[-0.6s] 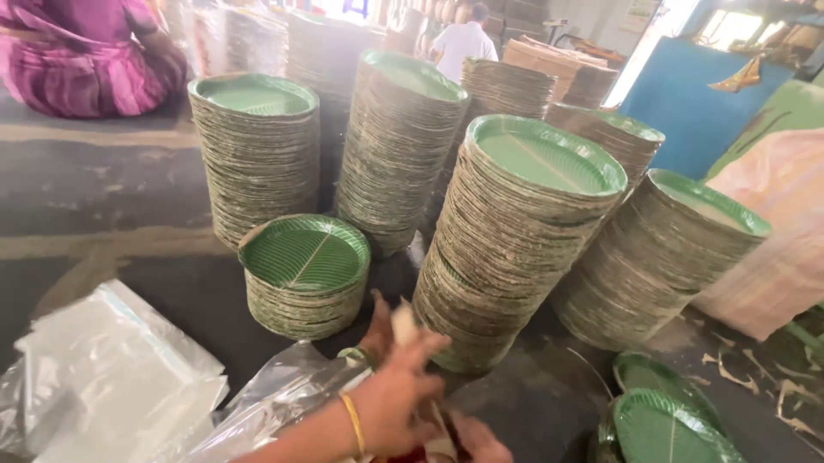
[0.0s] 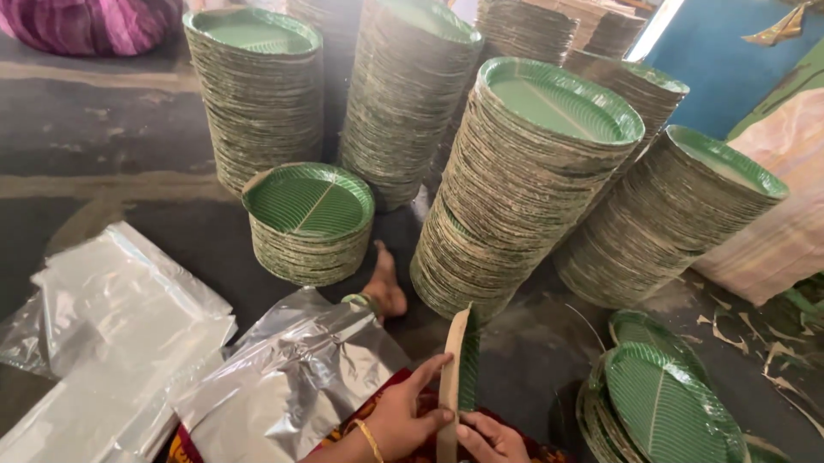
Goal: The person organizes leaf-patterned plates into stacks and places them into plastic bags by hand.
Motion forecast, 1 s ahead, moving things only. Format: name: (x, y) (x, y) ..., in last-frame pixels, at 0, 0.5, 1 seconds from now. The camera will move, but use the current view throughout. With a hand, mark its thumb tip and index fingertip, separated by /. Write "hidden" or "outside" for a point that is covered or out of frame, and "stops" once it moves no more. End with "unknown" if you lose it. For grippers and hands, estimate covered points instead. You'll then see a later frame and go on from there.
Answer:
small stack of green leaf-patterned plates: (458, 383) (474, 377) (549, 364)
left hand: (449, 418)/(448, 357) (474, 427)/(470, 367) (270, 327)/(251, 305)

